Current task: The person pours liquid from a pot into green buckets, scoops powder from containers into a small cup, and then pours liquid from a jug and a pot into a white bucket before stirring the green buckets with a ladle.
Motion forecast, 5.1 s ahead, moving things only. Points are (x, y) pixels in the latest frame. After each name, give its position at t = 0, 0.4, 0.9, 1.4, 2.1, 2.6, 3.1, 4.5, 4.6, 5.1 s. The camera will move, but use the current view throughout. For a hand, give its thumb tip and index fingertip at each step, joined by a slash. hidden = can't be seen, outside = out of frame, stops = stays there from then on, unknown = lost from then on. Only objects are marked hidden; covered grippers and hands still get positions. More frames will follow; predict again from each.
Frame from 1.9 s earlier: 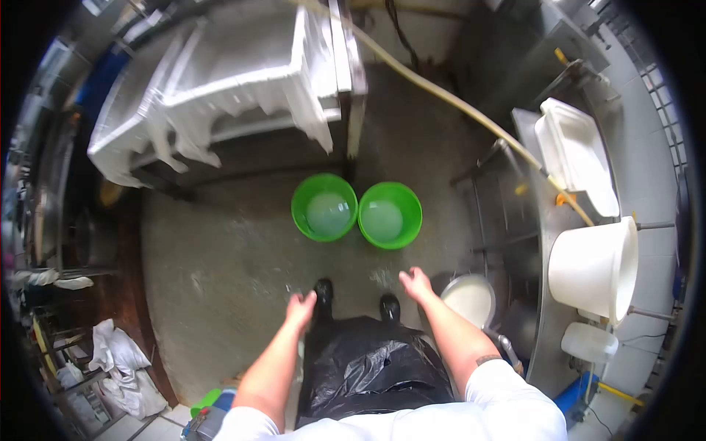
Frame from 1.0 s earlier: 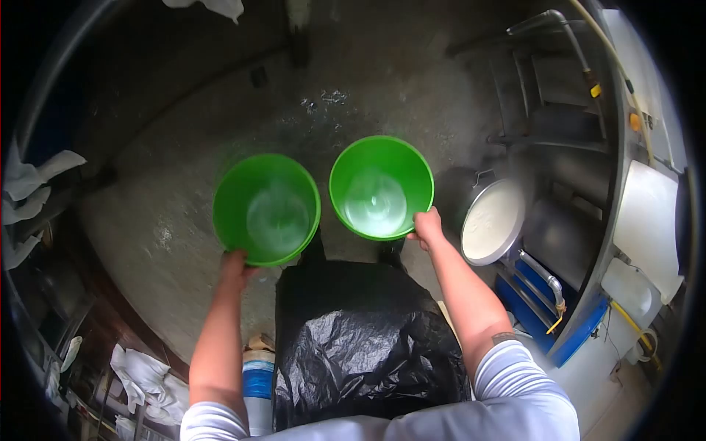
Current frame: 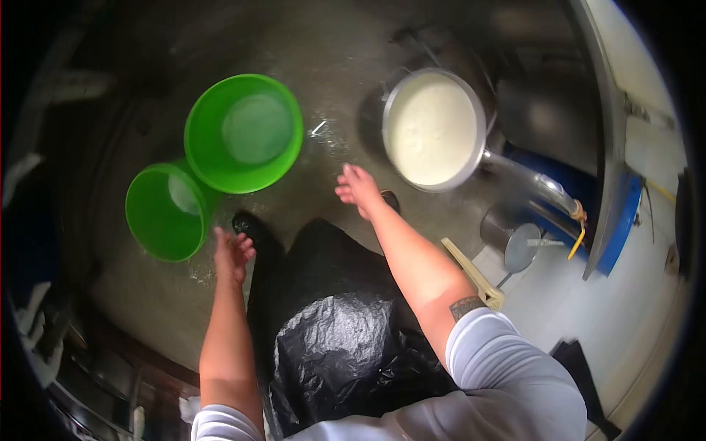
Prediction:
large metal pot: (432, 129) (422, 129) (419, 131) (391, 174) (348, 244) (338, 265) (327, 245) (324, 236) (324, 235) (323, 230)
left hand: (221, 226)/(233, 228) (362, 95)/(340, 103) (376, 64)/(366, 82) (321, 146)/(327, 159) (268, 246)/(284, 245) (244, 277)/(264, 270) (241, 266)/(262, 260) (245, 252)/(266, 253) (246, 250)/(266, 254) (248, 245)/(265, 249)
right hand: (348, 163)/(346, 165) (460, 173)/(447, 174) (454, 154)/(451, 152) (441, 159)/(427, 160) (407, 202)/(400, 207) (417, 205)/(405, 211) (413, 182)/(399, 186) (401, 185)/(391, 184) stops

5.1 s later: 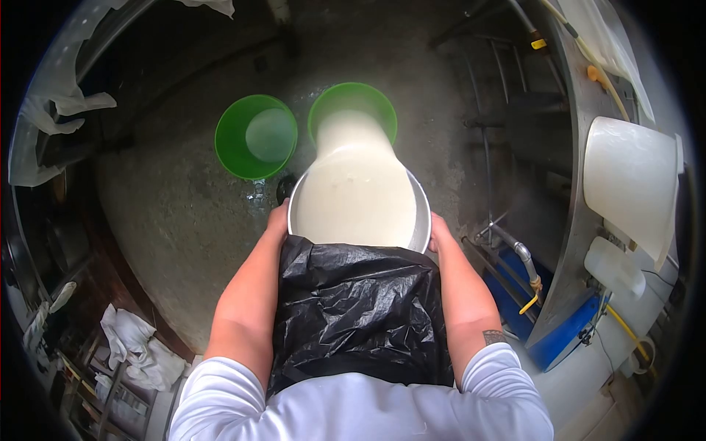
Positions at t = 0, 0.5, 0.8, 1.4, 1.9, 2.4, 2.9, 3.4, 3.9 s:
large metal pot: (359, 208) (359, 208) (358, 208) (359, 209) (359, 210) (359, 209) (358, 206) (337, 203) (336, 193)
left hand: (288, 192)/(295, 205) (291, 192)/(298, 203) (290, 192)/(298, 203) (292, 193)/(299, 204) (294, 195)/(301, 205) (295, 194)/(303, 203) (290, 198)/(296, 207) (276, 224)/(288, 225) (281, 217)/(293, 217)
right hand: (420, 210)/(413, 206) (420, 209)/(412, 210) (419, 209)/(410, 210) (417, 210)/(409, 214) (418, 210)/(409, 214) (417, 210)/(410, 215) (418, 208)/(410, 209) (395, 172)/(391, 180) (385, 159)/(390, 170)

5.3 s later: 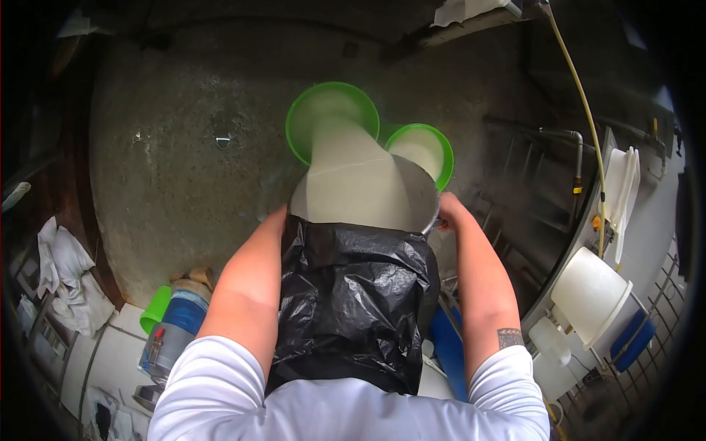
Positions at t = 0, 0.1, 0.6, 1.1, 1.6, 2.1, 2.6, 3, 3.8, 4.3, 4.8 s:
large metal pot: (364, 196) (365, 196) (366, 193) (368, 189) (370, 183) (375, 180) (379, 191) (403, 201) (458, 231) (419, 239) (426, 264)
left hand: (297, 194)/(306, 196) (297, 191)/(306, 193) (301, 186)/(308, 189) (299, 188)/(305, 190) (303, 195)/(308, 197) (308, 202)/(311, 204) (305, 202)/(304, 202) (325, 189)/(323, 189) (362, 207)/(362, 215) (355, 196)/(353, 202) (399, 285)/(397, 266)
right hand: (424, 198)/(428, 207) (424, 198)/(431, 207) (426, 196)/(435, 204) (429, 193)/(436, 200) (435, 187)/(441, 195) (445, 185)/(448, 192) (440, 204)/(444, 213) (457, 220)/(455, 229) (493, 219)/(493, 224) (471, 248)/(452, 255) (403, 289)/(398, 287)

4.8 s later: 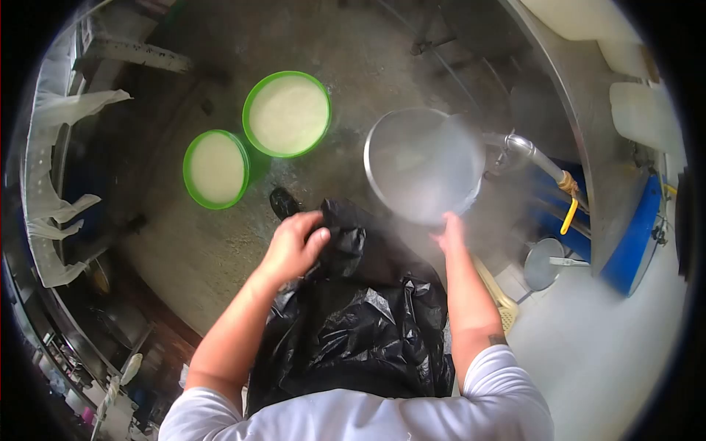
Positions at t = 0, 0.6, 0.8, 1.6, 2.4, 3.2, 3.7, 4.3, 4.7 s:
large metal pot: (424, 166) (452, 140) stops
long-handled metal strainer: (545, 265) (545, 265) (545, 265) (545, 265) (552, 276) (451, 218) (424, 165) (461, 135) (466, 146)
left hand: (326, 232)/(318, 212) (381, 341)/(378, 323) (412, 343)/(408, 329) (598, 323)/(596, 318) (603, 309)/(599, 305) (440, 418)/(447, 404) (421, 324)/(417, 327) (468, 322)/(463, 306) (475, 314)/(465, 321)
right hand: (443, 211)/(445, 212) (450, 267)/(446, 272) (482, 324)/(478, 327) (585, 304)/(583, 303) (597, 294)/(597, 296) (439, 355)/(429, 347) (555, 223)/(565, 213) (571, 217)/(573, 203) (576, 236)/(604, 203)

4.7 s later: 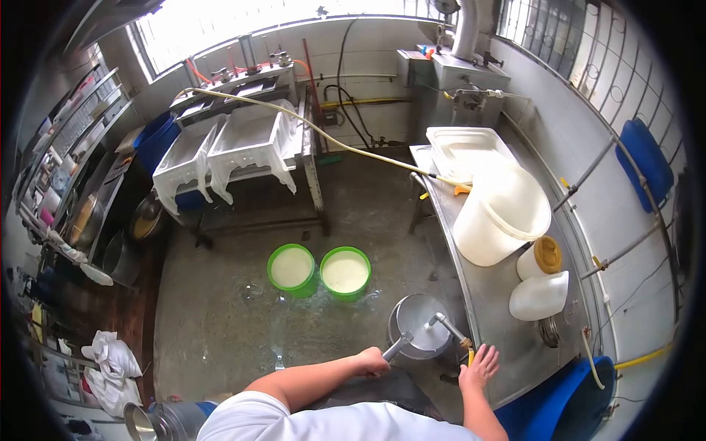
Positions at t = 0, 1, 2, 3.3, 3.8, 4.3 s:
left hand: (389, 366)/(383, 367) (380, 354)/(376, 353) (397, 365)/(393, 364) (409, 358)/(403, 367) (351, 366)/(349, 367) (295, 333)/(298, 333)
right hand: (465, 366)/(484, 346) (515, 380)/(526, 374) (585, 282)/(587, 278) (414, 350)/(402, 354) (408, 367)/(400, 373) (387, 359)/(385, 365)

